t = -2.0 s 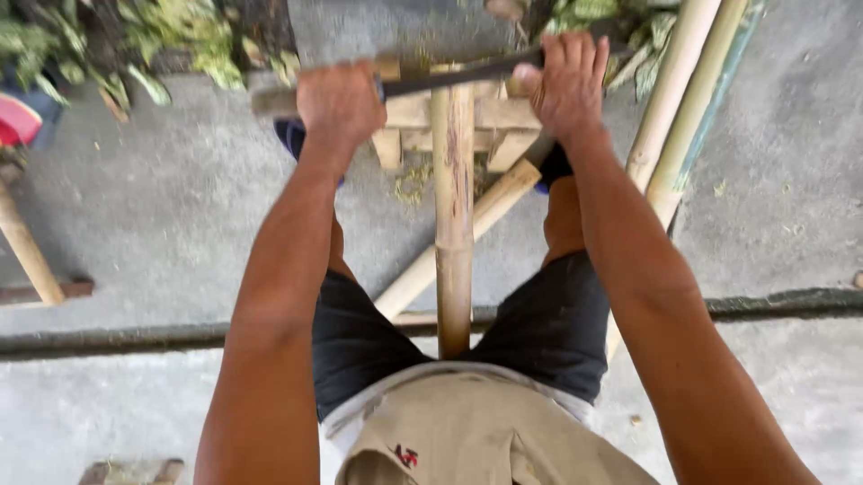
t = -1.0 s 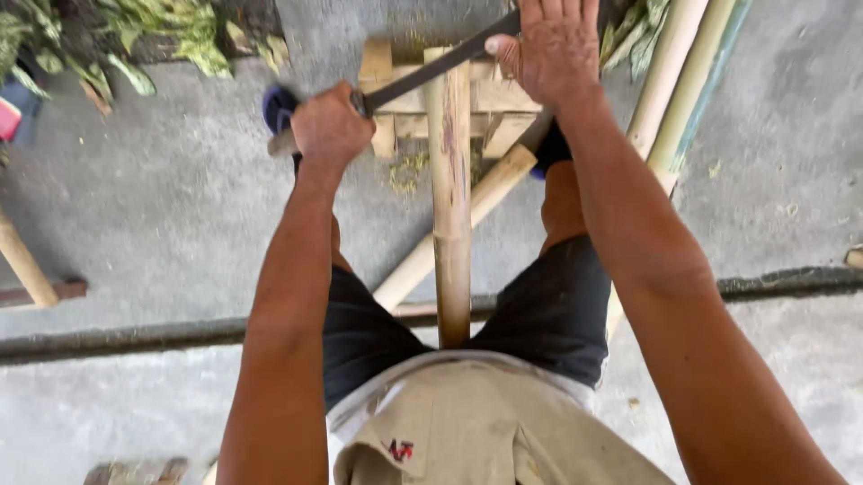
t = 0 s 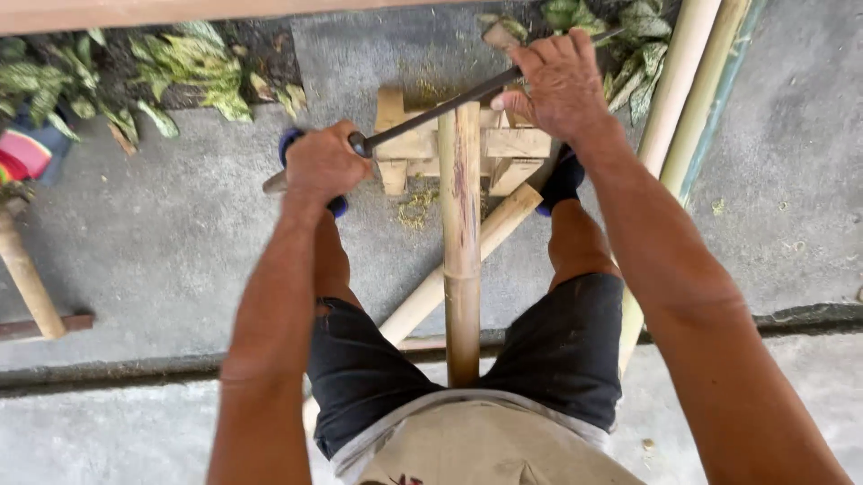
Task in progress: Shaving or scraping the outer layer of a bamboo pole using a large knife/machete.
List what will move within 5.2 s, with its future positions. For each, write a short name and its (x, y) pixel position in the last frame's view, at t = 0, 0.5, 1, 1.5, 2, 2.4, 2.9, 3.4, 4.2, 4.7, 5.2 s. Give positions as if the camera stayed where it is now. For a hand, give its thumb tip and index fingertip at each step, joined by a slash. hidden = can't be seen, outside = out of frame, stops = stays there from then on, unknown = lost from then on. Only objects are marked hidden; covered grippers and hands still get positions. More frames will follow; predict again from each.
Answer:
machete with wooden handle: (429, 116) (424, 123) (430, 110) (433, 216) (381, 219) (335, 208) (320, 193) (335, 198) (416, 214) (432, 168) (431, 176)
left hand: (364, 152)/(350, 131) (356, 161)/(349, 149) (352, 145)/(349, 135) (373, 242)/(373, 231) (378, 311)/(357, 289) (381, 271)/(381, 268) (363, 262)/(364, 256) (377, 254)/(376, 251) (403, 256)/(389, 261) (381, 203)/(368, 193) (374, 206)/(366, 201)
right hand: (498, 94)/(521, 54) (505, 111)/(535, 104) (504, 105)/(525, 88) (501, 211)/(519, 200) (457, 225)/(477, 181) (449, 97)/(472, 48) (484, 19)/outside (447, 151)/(471, 107) (496, 192)/(500, 146) (517, 160)/(532, 145) (510, 170)/(531, 160)

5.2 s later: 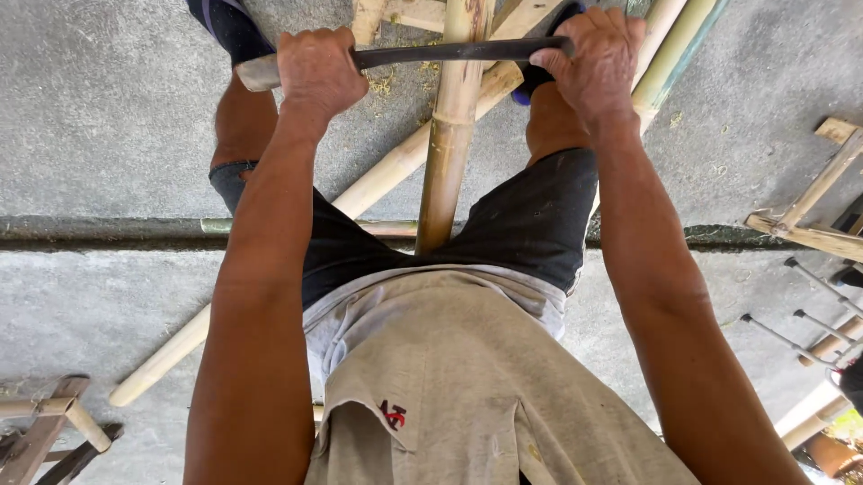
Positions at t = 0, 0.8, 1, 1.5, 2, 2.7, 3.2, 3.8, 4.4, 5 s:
machete with wooden handle: (434, 53) (428, 65) (421, 118) (430, 75) (429, 109) (430, 99) (437, 96) (451, 52) (432, 132) outside
left hand: (355, 81)/(345, 72) (352, 91)/(342, 81) (349, 120)/(342, 107) (349, 102)/(345, 81) (354, 120)/(348, 110) (358, 111)/(352, 99) (364, 107)/(357, 94) (374, 76)/(366, 57) (370, 143)/(366, 129) (385, 59)/(371, 32)
right hand: (531, 62)/(555, 54) (524, 90)/(549, 80) (516, 134)/(544, 125) (525, 82)/(554, 77) (524, 112)/(554, 110) (530, 112)/(557, 111) (530, 108)/(546, 104) (550, 62)/(575, 59) (510, 129)/(548, 125) outside

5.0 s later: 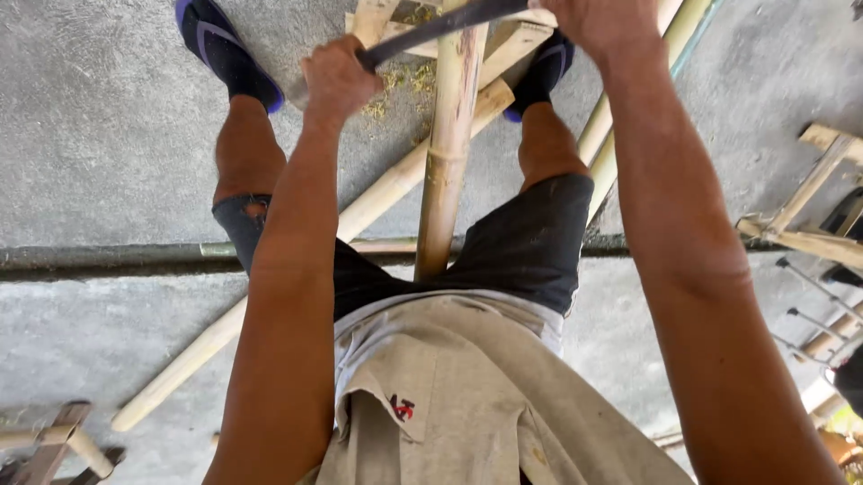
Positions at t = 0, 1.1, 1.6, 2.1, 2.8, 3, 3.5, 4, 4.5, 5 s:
machete with wooden handle: (429, 32) (434, 58) (428, 154) outside (434, 142) (418, 173) (302, 118) (309, 87) (329, 133) (323, 173)
left hand: (378, 95)/(364, 71) (354, 90)/(341, 78) (352, 155)/(343, 142) (345, 25)/(330, 7) (361, 163)/(353, 148) (346, 211)/(329, 193) (338, 215)/(321, 217) (330, 198)/(313, 203) (343, 214)/(327, 217) (340, 236)/(320, 231)
right hand: (536, 13)/(556, 6) (540, 60)/(560, 51) (509, 161)/(527, 151) unknown

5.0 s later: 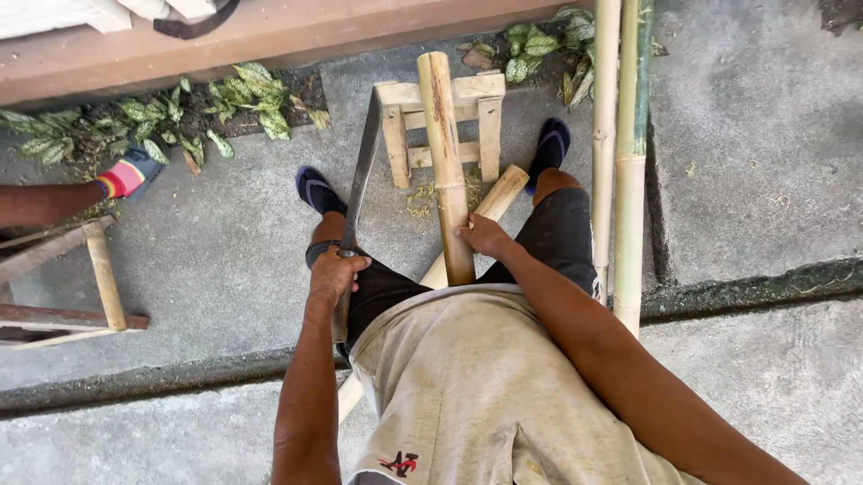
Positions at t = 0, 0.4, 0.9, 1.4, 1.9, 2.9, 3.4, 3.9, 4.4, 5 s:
machete with wooden handle: (353, 213) (365, 201) (375, 185) (380, 185) (386, 185) (382, 181) (399, 181) (414, 169) (420, 164) (420, 101)
scraped bamboo pole with reddish streaks: (450, 186) (449, 196) (456, 162) (446, 163) (452, 168) (450, 170) (449, 168) (464, 161) (465, 154) (453, 116)
left hand: (369, 260)/(356, 262) (384, 233)/(384, 238) (396, 216)/(397, 221) (402, 213)/(400, 218) (409, 215)/(407, 220) (413, 223)/(405, 225) (425, 220)/(416, 222) (441, 219)/(428, 217) (453, 217)/(447, 217) (418, 146)/(400, 154)
right hand: (456, 228)/(465, 221) (453, 238)/(462, 231) (451, 205)/(450, 198) (436, 209)/(438, 208) (434, 213)/(454, 206) (441, 229)/(469, 218) (442, 227)/(470, 219) (448, 225)/(477, 212) (451, 221)/(479, 212) (477, 59)/(480, 23)

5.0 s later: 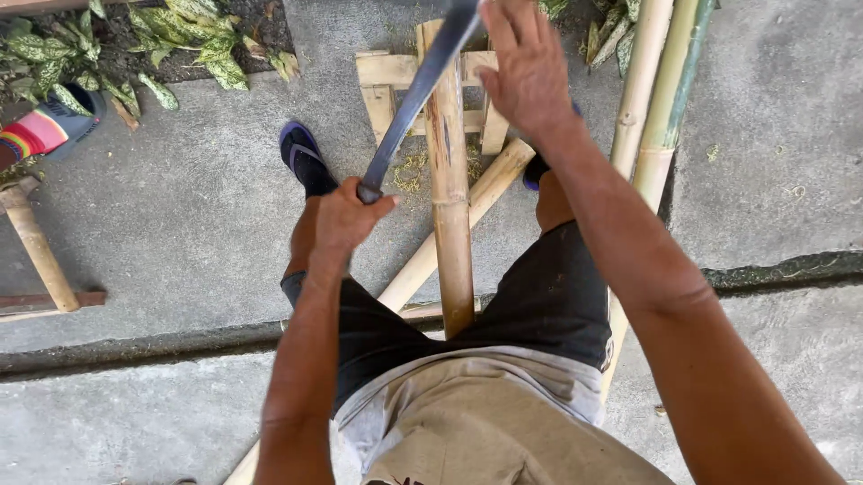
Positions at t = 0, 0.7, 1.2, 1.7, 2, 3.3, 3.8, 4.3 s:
machete with wooden handle: (396, 132) (413, 28) (412, 28) (416, 64) (417, 106) (416, 66) (415, 69) (420, 91)
left hand: (397, 202)/(373, 206) (369, 49)/(336, 66) (375, 55)/(338, 68) (380, 89)/(343, 102) (386, 126)/(351, 143) (392, 81)/(349, 105) (393, 83)/(351, 105) (389, 102)/(348, 125)

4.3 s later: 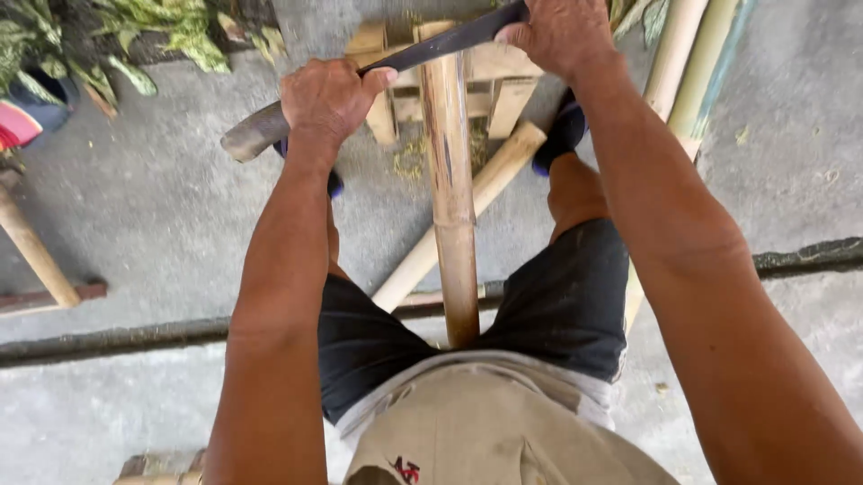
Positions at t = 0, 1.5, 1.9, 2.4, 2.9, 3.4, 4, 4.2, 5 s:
machete with wooden handle: (429, 50) (435, 72) (428, 89) (429, 110) (434, 165) (427, 164) (425, 118) (430, 174) (425, 143)
left hand: (393, 67)/(348, 92) (412, 92)/(373, 109) (412, 103)/(368, 132) (407, 129)/(367, 148) (410, 168)/(370, 190) (416, 170)/(378, 178) (413, 133)/(372, 153) (414, 180)/(376, 198) (411, 161)/(368, 170)
right hand: (503, 28)/(534, 7) (512, 54)/(542, 17) (505, 79)/(536, 45) (497, 102)/(528, 77) (502, 158)/(530, 129) (501, 142)/(527, 118) (495, 110)/(530, 88) (504, 157)/(534, 130) (504, 133)/(534, 109)

